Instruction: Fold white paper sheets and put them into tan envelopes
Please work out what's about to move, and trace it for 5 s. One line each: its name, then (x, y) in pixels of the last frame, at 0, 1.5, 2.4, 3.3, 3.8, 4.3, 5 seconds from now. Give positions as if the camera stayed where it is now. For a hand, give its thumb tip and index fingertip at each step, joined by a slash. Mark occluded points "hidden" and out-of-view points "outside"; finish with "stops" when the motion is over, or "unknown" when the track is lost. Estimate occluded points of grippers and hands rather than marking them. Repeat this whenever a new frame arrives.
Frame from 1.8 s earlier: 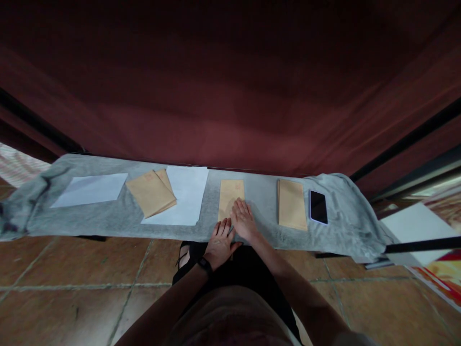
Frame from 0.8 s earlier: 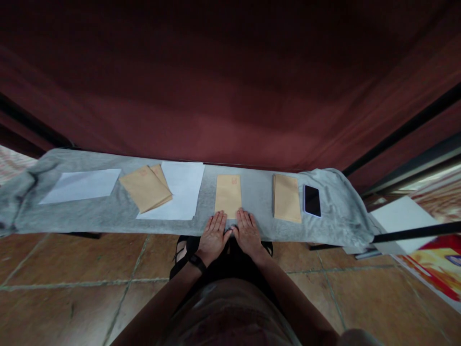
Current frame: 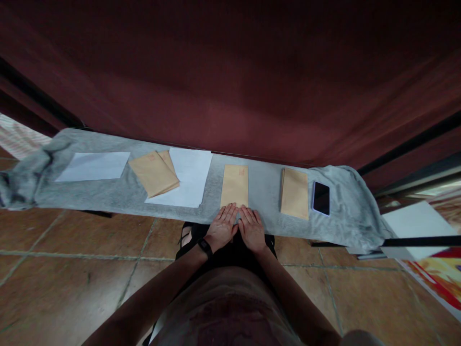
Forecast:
tan envelope: (235, 187) (254, 180) (248, 188) stops
left hand: (236, 225)/(239, 209) (243, 198)/(238, 189) (237, 207)/(238, 201) (239, 216)/(246, 208) (245, 222)/(251, 211) stops
right hand: (241, 221)/(239, 210) (248, 200)/(239, 201) (242, 208)/(239, 211) (249, 192)/(250, 182) (249, 183)/(253, 173) (248, 195)/(251, 183) (250, 211)/(248, 199)

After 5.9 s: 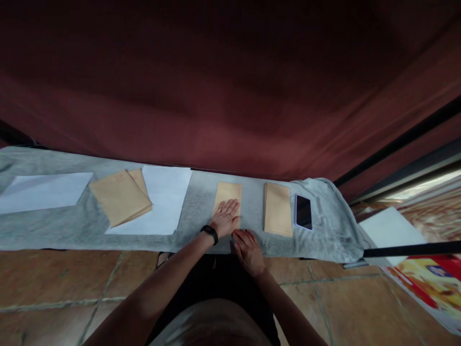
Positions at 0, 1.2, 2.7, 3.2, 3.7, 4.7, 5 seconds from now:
left hand: (238, 218)/(240, 205) (240, 219)/(242, 207) (230, 253)/(235, 236) (230, 254)/(236, 236) (230, 254)/(236, 237) (228, 252)/(233, 237) (227, 252)/(231, 237)
right hand: (237, 245)/(231, 235) (238, 246)/(233, 235) (237, 240)/(233, 230) (234, 216)/(235, 205) (232, 212)/(236, 201) (236, 233)/(235, 220) (229, 228)/(226, 216)

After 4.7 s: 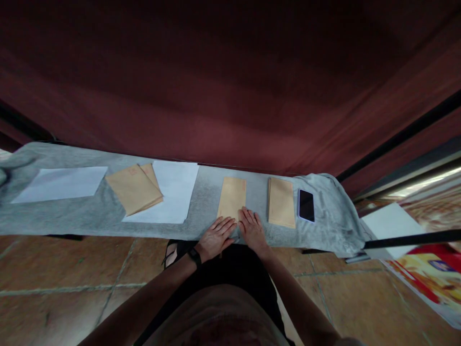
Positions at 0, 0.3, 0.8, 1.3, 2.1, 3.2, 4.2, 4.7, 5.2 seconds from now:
left hand: (234, 240)/(239, 226) (233, 240)/(236, 226) (234, 241)/(237, 226) (235, 244)/(237, 226) (234, 243)/(237, 227) (232, 239)/(237, 226) (245, 205)/(244, 193) (244, 211)/(245, 199) (237, 218)/(239, 207)
right hand: (241, 223)/(240, 212) (235, 218)/(231, 208) (228, 200)/(226, 191) (229, 189)/(229, 180) (223, 203)/(220, 195) (235, 236)/(235, 222) (244, 234)/(237, 224) stops

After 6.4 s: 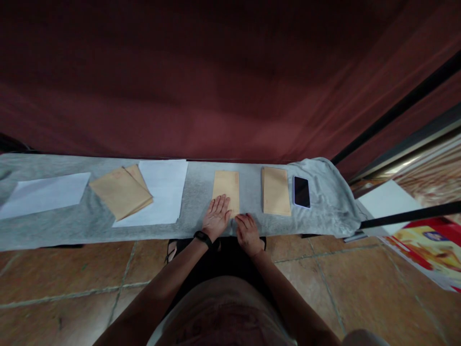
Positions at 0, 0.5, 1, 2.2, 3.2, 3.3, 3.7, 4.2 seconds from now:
left hand: (230, 212)/(229, 199) (234, 224)/(235, 209) (229, 227)/(231, 209) (241, 198)/(239, 186) (231, 220)/(233, 207) (229, 222)/(231, 210) (225, 219)/(232, 211) (228, 210)/(230, 204)
right hand: (239, 228)/(233, 219) (239, 228)/(233, 219) (232, 224)/(230, 212) (233, 225)/(234, 212) (241, 222)/(241, 209) (241, 220)/(239, 208) (241, 211)/(236, 209) (238, 205)/(232, 201)

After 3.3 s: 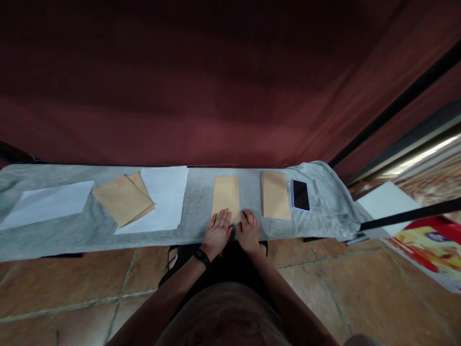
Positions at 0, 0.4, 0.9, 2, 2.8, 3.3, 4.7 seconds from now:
left hand: (230, 227)/(231, 215) (226, 224)/(233, 216) (229, 215)/(231, 209) (226, 240)/(226, 224) (233, 246)/(232, 225) (232, 247)/(232, 226) (225, 246)/(226, 225)
right hand: (242, 225)/(240, 213) (242, 216)/(237, 214) (238, 210)/(232, 206) (224, 222)/(217, 213) (222, 192)/(222, 182) (212, 201)/(209, 193) (221, 239)/(221, 222)

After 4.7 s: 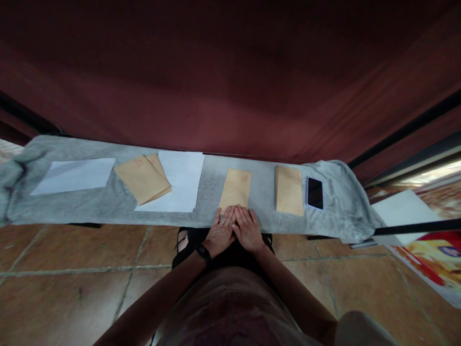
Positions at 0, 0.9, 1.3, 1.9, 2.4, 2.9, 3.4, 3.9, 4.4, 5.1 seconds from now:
tan envelope: (236, 191) (236, 191) (240, 188) (295, 185) (293, 191) stops
white paper sheet: (176, 181) (176, 181) (176, 181) (176, 181) (176, 181) (176, 181) (192, 188) (192, 190) (182, 185) (228, 188)
stack of white paper: (175, 183) (175, 183) (175, 183) (175, 183) (175, 183) (174, 183) (190, 186) (189, 186) (169, 185) (181, 186)
left hand: (236, 233)/(238, 213) (225, 210)/(220, 198) (237, 205)/(234, 197) (237, 216)/(238, 212) (200, 205)/(194, 195) (188, 203)/(187, 202) (212, 203)/(215, 203) (216, 213)/(215, 210) (155, 202)/(154, 198) (164, 204)/(151, 198)
right hand: (234, 225)/(235, 210) (234, 228)/(240, 211) (239, 217)/(241, 205) (287, 204)/(287, 213) (285, 208)/(280, 212) (277, 210)/(273, 214) (254, 209)/(254, 212) (217, 196)/(215, 198) (207, 194)/(203, 192) (252, 195)/(251, 196)

